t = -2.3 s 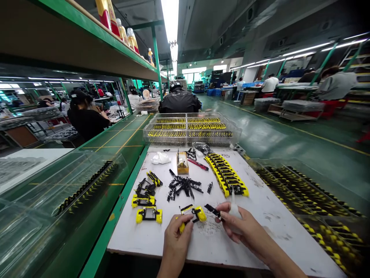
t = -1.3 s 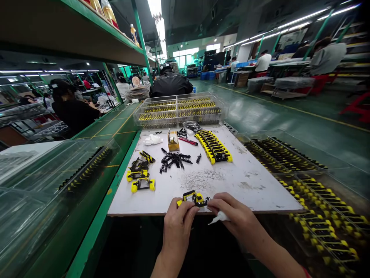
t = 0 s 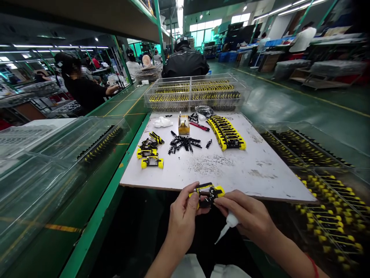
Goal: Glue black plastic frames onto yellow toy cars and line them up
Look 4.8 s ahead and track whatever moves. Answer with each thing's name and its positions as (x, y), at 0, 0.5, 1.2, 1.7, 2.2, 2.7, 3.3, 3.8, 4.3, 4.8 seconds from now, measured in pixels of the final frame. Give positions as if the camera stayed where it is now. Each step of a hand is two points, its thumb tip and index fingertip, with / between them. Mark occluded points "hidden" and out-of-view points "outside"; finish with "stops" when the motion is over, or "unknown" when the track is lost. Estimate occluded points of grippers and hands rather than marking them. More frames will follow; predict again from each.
yellow toy car: (208, 194) (205, 198) (200, 195) (199, 194) (196, 190) (196, 188) stops
black plastic frame: (208, 200) (206, 202) (201, 198) (199, 199) (197, 194) stops
small white glue bottle: (230, 222) (228, 204) (215, 200) (211, 197) (222, 181) (216, 185) (213, 192) (211, 196) (211, 197) (217, 185)
left hand: (197, 193)/(199, 184) (199, 188)/(202, 186) (194, 186)/(202, 186) (193, 185)/(201, 186) (193, 190)/(192, 182) (192, 187)/(191, 181) (196, 186)/(192, 178) (191, 181)/(195, 179) (197, 191)/(195, 182) (194, 188)/(191, 179)
right hand: (228, 206)/(215, 202) (222, 200)/(217, 202) (218, 199)/(212, 198) (215, 198)/(212, 198) (207, 184)/(206, 180) (201, 188)/(202, 190) (208, 192)/(204, 191) (211, 196)/(206, 195) (212, 197)/(207, 197) (204, 188)/(204, 185)

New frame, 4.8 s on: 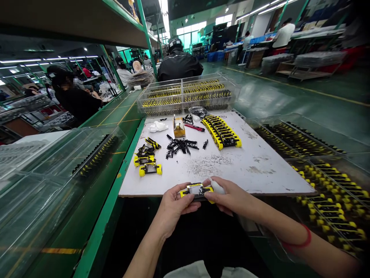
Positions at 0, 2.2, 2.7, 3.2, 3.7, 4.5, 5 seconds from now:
yellow toy car: (196, 191) hidden hidden (196, 169) (190, 163) stops
small white glue bottle: (217, 187) hidden hidden (196, 155) (207, 141) hidden hidden

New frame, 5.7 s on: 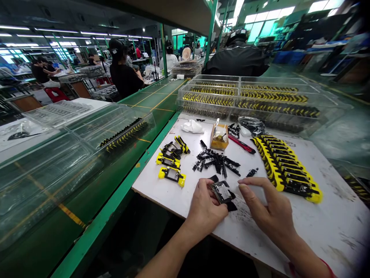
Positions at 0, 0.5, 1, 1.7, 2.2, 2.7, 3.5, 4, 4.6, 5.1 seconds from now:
small white glue bottle: hidden hidden hidden hidden hidden hidden hidden hidden (280, 170) (231, 132)
left hand: (229, 206)/(215, 184) (229, 206)/(214, 184) (227, 204)/(212, 182) (225, 204)/(212, 182) (225, 203)/(211, 182) (223, 204)/(211, 181) (223, 203)/(211, 181) (223, 203)/(211, 182) (223, 203)/(212, 182) (221, 206)/(212, 183)
right hand: (243, 187)/(242, 184) (246, 184)/(245, 183) (251, 183)/(251, 184) (250, 189)/(250, 191) (258, 185)/(257, 187) (257, 180)/(256, 185) (249, 184)/(249, 186) (249, 184)/(248, 186) (284, 159)/(272, 162) (226, 133)/(227, 133)

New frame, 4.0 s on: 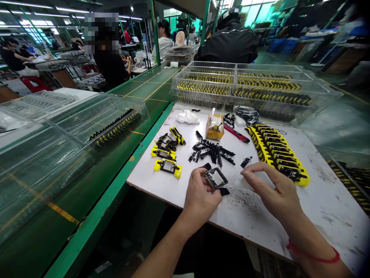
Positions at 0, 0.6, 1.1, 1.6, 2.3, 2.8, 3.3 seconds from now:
small white glue bottle: hidden (275, 157) (227, 121) (283, 156) (274, 164) (266, 168) (287, 158)
thin metal tool: hidden hidden hidden (236, 160) (233, 169) (235, 175) (241, 161)
right hand: (245, 173)/(244, 174) (281, 146)/(268, 150) (222, 122)/(224, 122) (251, 147)/(253, 148) (245, 157)/(246, 159) (240, 165)/(242, 166) (258, 150)/(259, 150)

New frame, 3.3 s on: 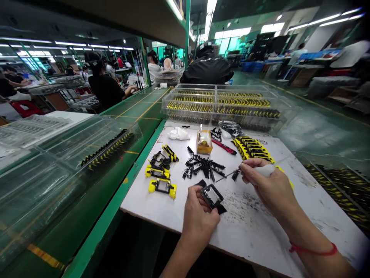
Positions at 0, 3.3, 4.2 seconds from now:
yellow toy car: (212, 196) (248, 218) (306, 202)
small white glue bottle: (265, 170) hidden (328, 210)
left hand: (215, 211)/(203, 190) (225, 218)/(233, 204) (231, 212)/(216, 192)

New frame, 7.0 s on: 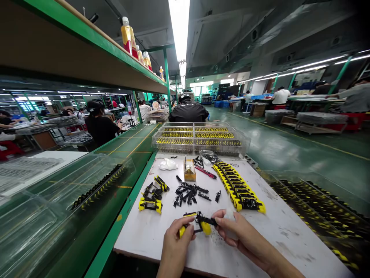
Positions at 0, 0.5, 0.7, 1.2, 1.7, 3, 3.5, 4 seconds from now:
small white glue bottle: (230, 225) (229, 253) (237, 257) (234, 270) (236, 264) (221, 238) (218, 229) (215, 222)
yellow toy car: (195, 224) (207, 237) (205, 240) (209, 253) (212, 251) (205, 218) (206, 221) (205, 221)
black plastic frame: (208, 221) (208, 226) (206, 230) (213, 242) (216, 240) (206, 223) stops
left hand: (192, 224)/(193, 218) (209, 235)/(212, 238) (207, 236)/(211, 247) (210, 252)/(212, 257) (209, 242)/(210, 248) (197, 216)/(199, 209) (200, 214)/(202, 211) (202, 216)/(203, 211)
right hand: (214, 218)/(214, 222) (216, 240)/(214, 237) (224, 246)/(214, 241) (225, 248)/(222, 254) (229, 239)/(223, 241) (218, 224)/(215, 229) (222, 228)/(216, 225) (217, 225)/(214, 223)

